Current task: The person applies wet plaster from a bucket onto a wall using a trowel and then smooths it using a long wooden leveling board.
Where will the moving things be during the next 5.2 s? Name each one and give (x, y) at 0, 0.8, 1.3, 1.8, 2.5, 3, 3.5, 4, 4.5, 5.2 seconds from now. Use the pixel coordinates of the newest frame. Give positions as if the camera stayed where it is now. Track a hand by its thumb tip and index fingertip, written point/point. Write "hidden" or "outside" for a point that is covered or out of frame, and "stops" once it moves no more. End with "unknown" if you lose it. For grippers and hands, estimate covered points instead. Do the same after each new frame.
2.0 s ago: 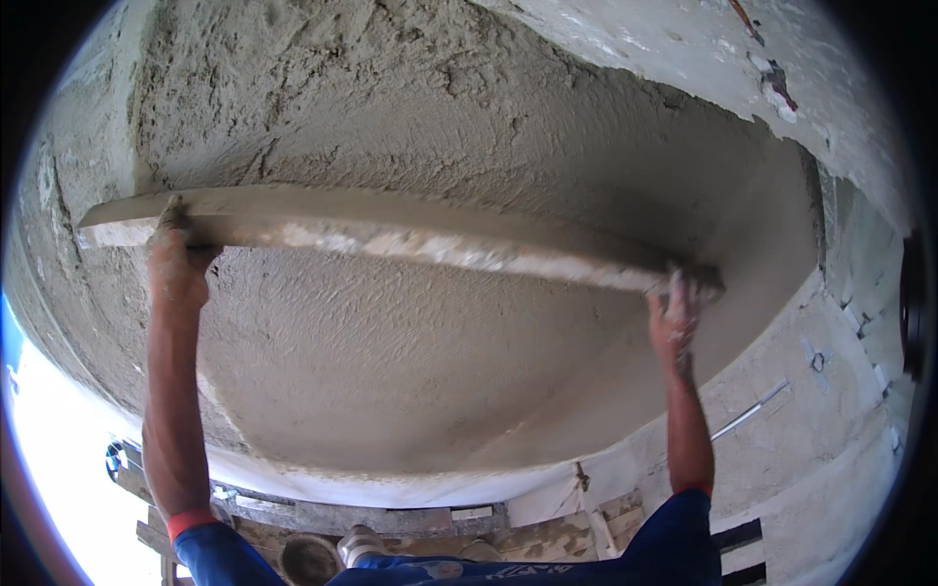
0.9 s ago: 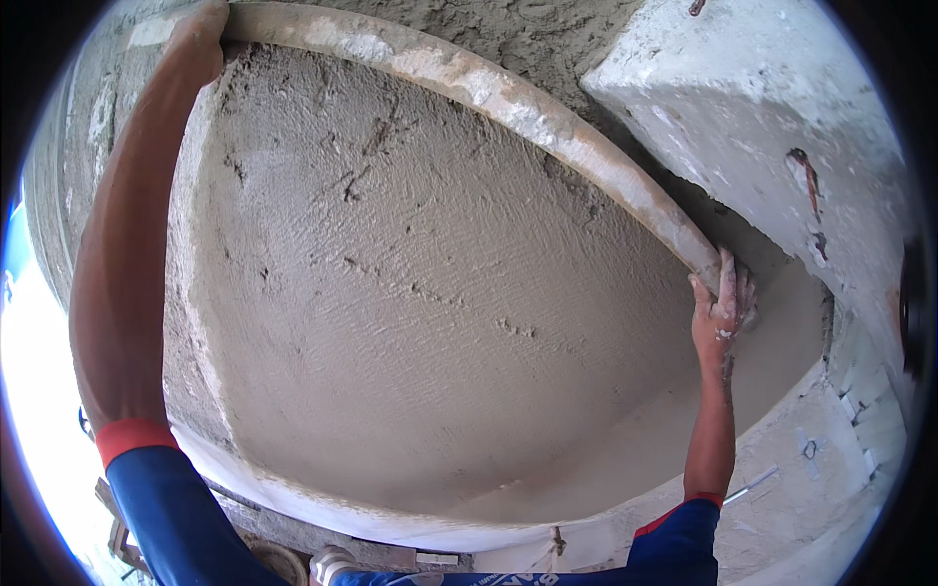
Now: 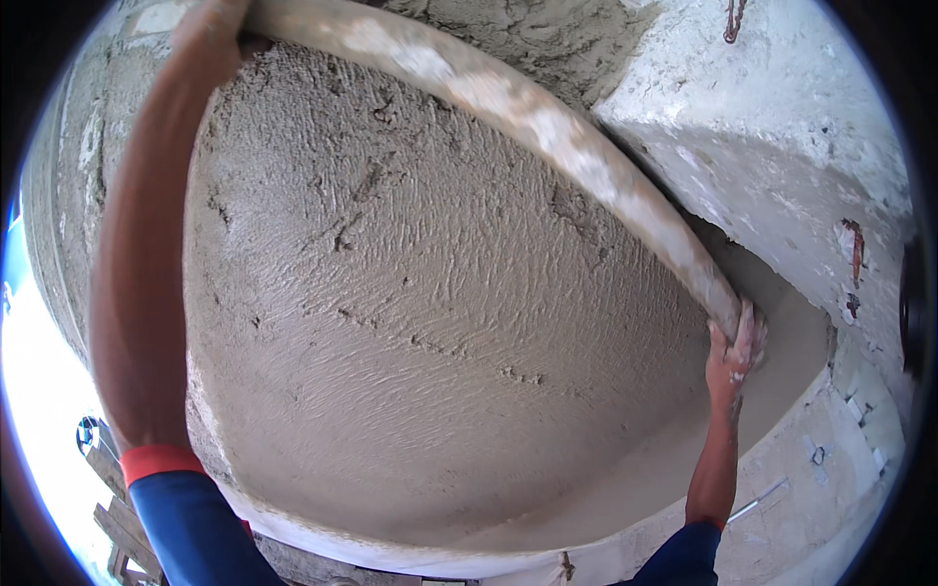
long wooden leveling board: (525, 114) (518, 219) (489, 80) (398, 266) (493, 94) (514, 92) (533, 128) (519, 143) (330, 369) (311, 530)
left hand: outside (353, 85)/(295, 127) outside (281, 164)/(241, 190) outside outside outside outside (212, 275)/(201, 295) (194, 486)/(189, 480)
right hand: (711, 327)/(741, 300) (709, 382)/(733, 362) (679, 322)/(713, 295) (636, 436)/(656, 421) (641, 399)/(677, 385) (646, 384)/(681, 367) (650, 411)/(681, 396) (650, 398)/(683, 380) (578, 472)/(587, 455) (516, 548)/(521, 534)

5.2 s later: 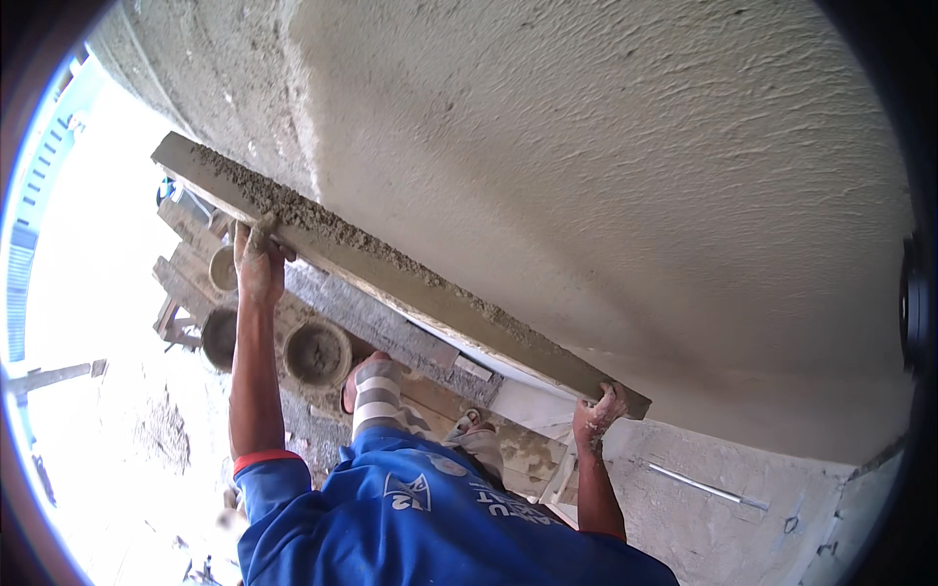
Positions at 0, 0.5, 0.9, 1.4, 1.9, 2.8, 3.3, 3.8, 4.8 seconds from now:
long wooden leveling board: (403, 290) (328, 417) (273, 492) (219, 476) (240, 449) (269, 526) (313, 531) (320, 527) (272, 489)
trowel with wooden handle: hidden (247, 333) (247, 333) (247, 333) (247, 333) (301, 369) (367, 566) (349, 490) (332, 400)
left hand: (273, 216)/(269, 208) (185, 432)/(180, 408) (180, 583)/(162, 568) (206, 515)/(187, 522) (239, 501)/(206, 492) (292, 508)/(273, 499) (347, 497)/(339, 495) (344, 509)/(326, 507) (265, 554)/(239, 556)
right hand: (588, 396)/(604, 385) (503, 401)/(512, 385) (399, 395)/(396, 380) (363, 384)/(355, 371) (270, 337)/(266, 319) (354, 375)/(336, 375) (444, 534)/(404, 529) (409, 496)/(374, 485) (367, 415)/(345, 397)

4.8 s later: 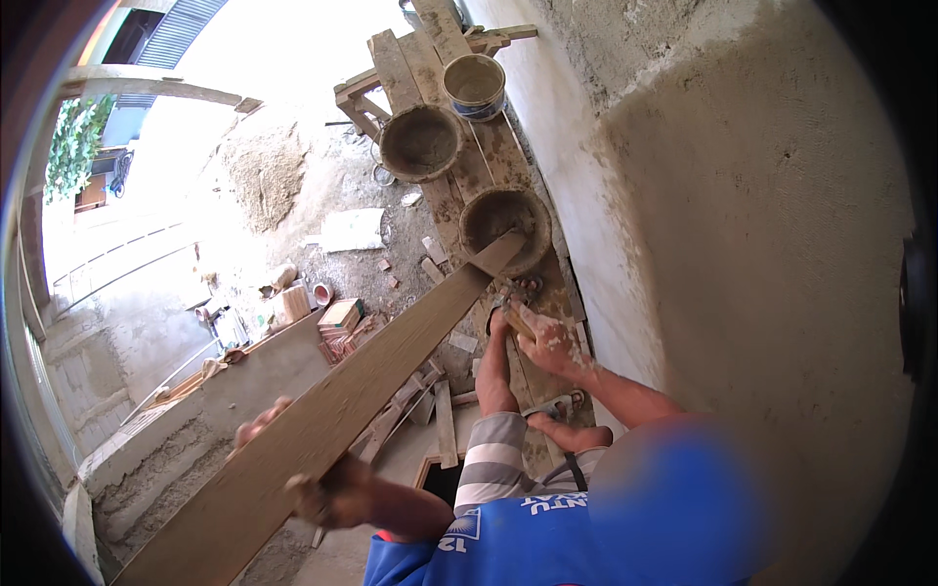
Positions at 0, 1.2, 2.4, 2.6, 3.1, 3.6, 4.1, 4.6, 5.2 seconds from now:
long wooden leveling board: (374, 378) (411, 352) (302, 427) (326, 416) (328, 459) (285, 428) (358, 525) outside (681, 409)
trowel with wooden handle: (500, 290) (541, 258) (570, 249) (580, 265) (521, 301) (552, 375) (558, 261) (562, 277) hidden
left hand: (291, 477)/(242, 433) (240, 582)/outside (151, 467)/(162, 450) (193, 450)/(210, 378) (246, 449)/(293, 368) (288, 377)/(307, 309) outside unknown
right hand: (525, 337)/(519, 300) (595, 309)/(585, 268) (599, 316)/(598, 273) (620, 345)/(620, 292) (582, 358)/(576, 321) (655, 452)/(662, 418) (572, 294)/(576, 268) (575, 409)/(559, 407) (668, 519)/(664, 499)

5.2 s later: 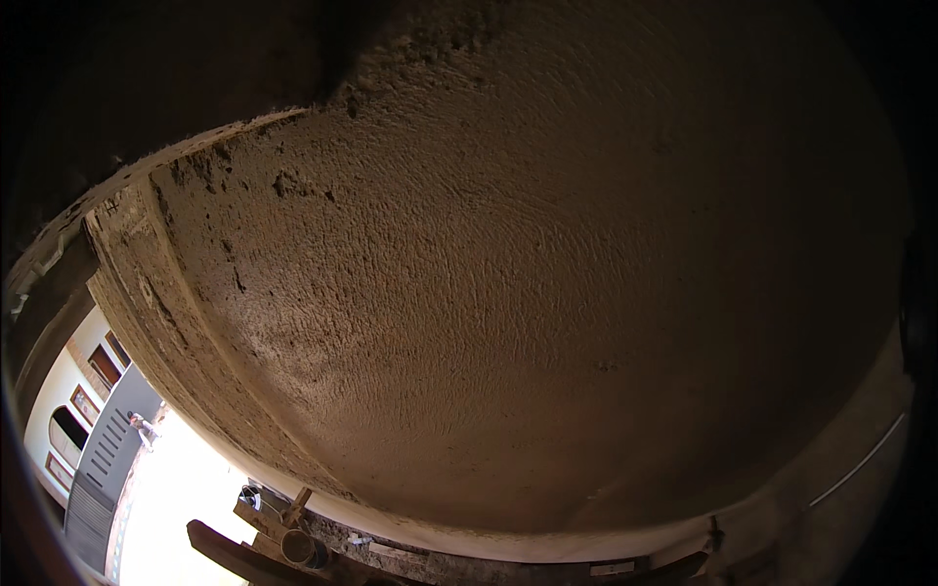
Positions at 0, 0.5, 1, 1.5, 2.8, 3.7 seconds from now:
long wooden leveling board: (271, 568) (725, 571) (720, 423) (694, 448) (722, 246) (717, 166)
left hand: (311, 559)/(329, 541) (498, 550)/(514, 549) (748, 567)/(750, 532) (772, 492)/(767, 485) (686, 252)/(702, 190) (715, 162)/(730, 119)
right hand: (599, 577)/(590, 577) (754, 566)/(764, 555) (747, 522)/(787, 488) (805, 503)/(841, 447) (826, 299)/(835, 263) (844, 266)/(855, 237)

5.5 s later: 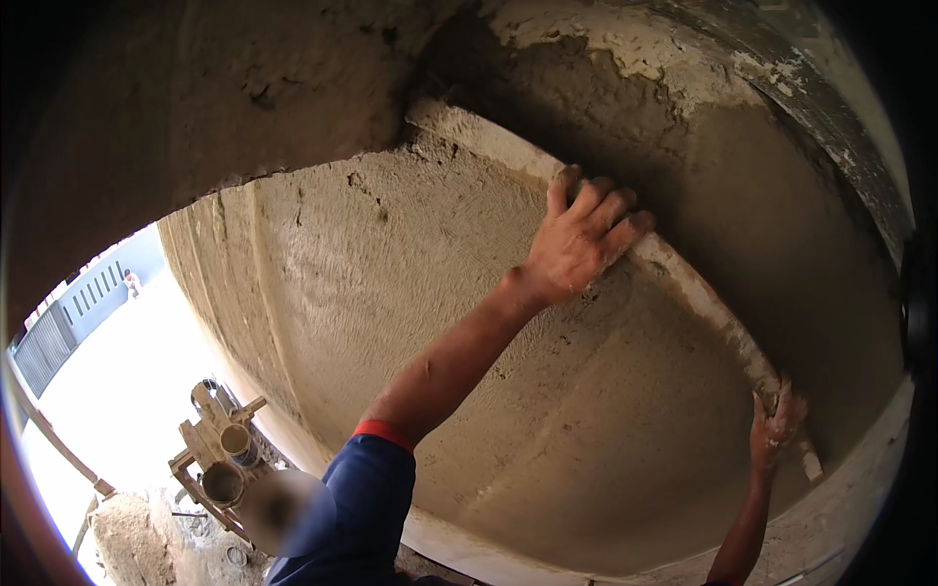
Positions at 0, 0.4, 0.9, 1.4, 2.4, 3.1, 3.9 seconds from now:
long wooden leveling board: (660, 261) (700, 180) (620, 333) (632, 319) (626, 317) (580, 381) (617, 292)
left hand: (622, 233)/(651, 213) (637, 136)/(672, 120) (578, 326)/(604, 300) (595, 306)/(631, 291) (595, 308)/(625, 290) (531, 368)/(554, 348) (570, 271)/(605, 256)
right hand: (760, 395)/(788, 374) (785, 351)/(814, 330) (730, 443)/(752, 417) (721, 444)/(745, 425) (729, 436)/(752, 411) (687, 463)/(704, 438) (701, 433)/(729, 412)

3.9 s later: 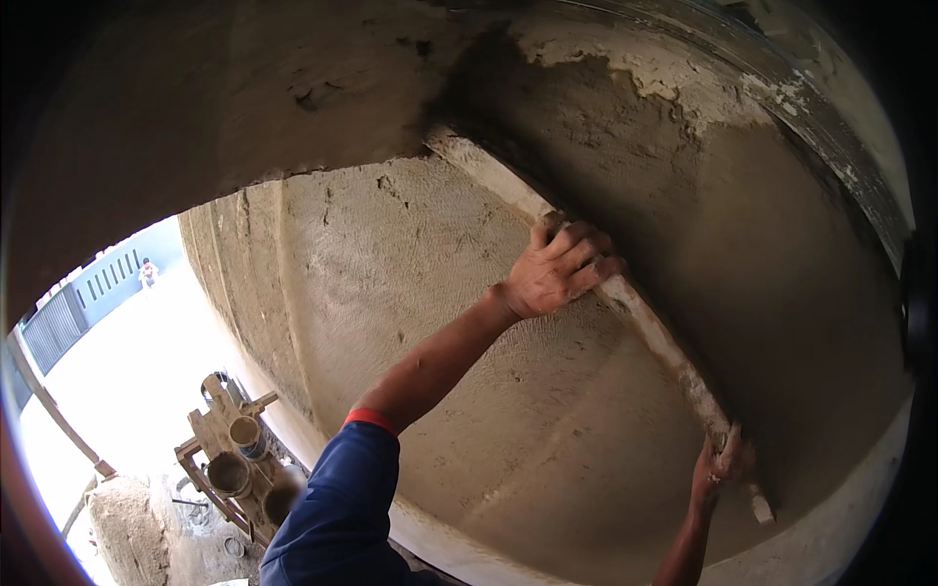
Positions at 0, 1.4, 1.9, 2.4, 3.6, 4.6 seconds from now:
long wooden leveling board: (630, 300) (602, 356) (533, 442) (459, 510) (323, 470) (177, 458)
left hand: (587, 277)/(620, 264) (564, 335)/(591, 324) (491, 431)/(510, 421) (409, 501)/(414, 485) (255, 470)/(247, 468) (164, 459)/(171, 451)
right hand: (707, 443)/(735, 423) (681, 472)/(707, 451) (629, 528)/(652, 495) (569, 577)/(571, 539) (305, 488)/(308, 483) (346, 564)/(348, 560)

